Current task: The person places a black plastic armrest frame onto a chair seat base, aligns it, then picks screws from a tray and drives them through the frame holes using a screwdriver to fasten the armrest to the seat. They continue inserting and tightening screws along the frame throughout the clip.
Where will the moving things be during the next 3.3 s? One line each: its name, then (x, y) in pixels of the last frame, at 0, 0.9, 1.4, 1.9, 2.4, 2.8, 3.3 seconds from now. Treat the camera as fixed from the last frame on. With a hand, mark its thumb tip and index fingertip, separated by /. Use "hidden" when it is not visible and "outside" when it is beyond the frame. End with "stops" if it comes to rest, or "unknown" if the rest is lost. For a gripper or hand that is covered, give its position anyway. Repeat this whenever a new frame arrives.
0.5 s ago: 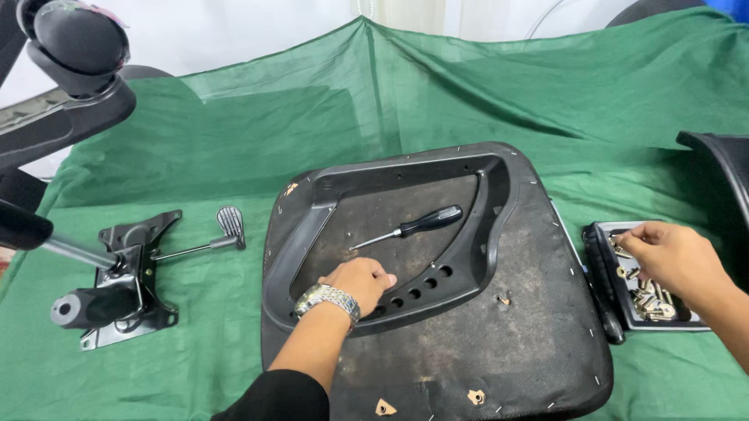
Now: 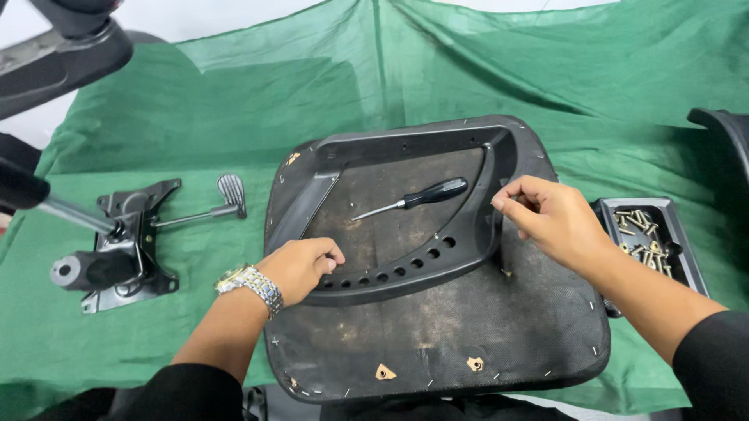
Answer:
small brass screw: (494, 202) (330, 218) hidden hidden hidden (323, 207) hidden
black plastic armrest frame: (470, 234) (447, 219) (431, 224) (438, 224) (434, 228) (427, 215) (432, 218)
left hand: (332, 264)/(337, 265) (345, 273)/(346, 271) (342, 273)/(343, 277) (348, 278)/(345, 278) (346, 275)/(343, 278) (337, 261)/(324, 285) (353, 275)/(336, 284)
right hand: (499, 204)/(498, 206) (353, 238)/(350, 227) (326, 220)/(337, 214) (325, 216)/(330, 212) (347, 227)/(354, 224) (345, 228)/(339, 203) (327, 220)/(324, 212)

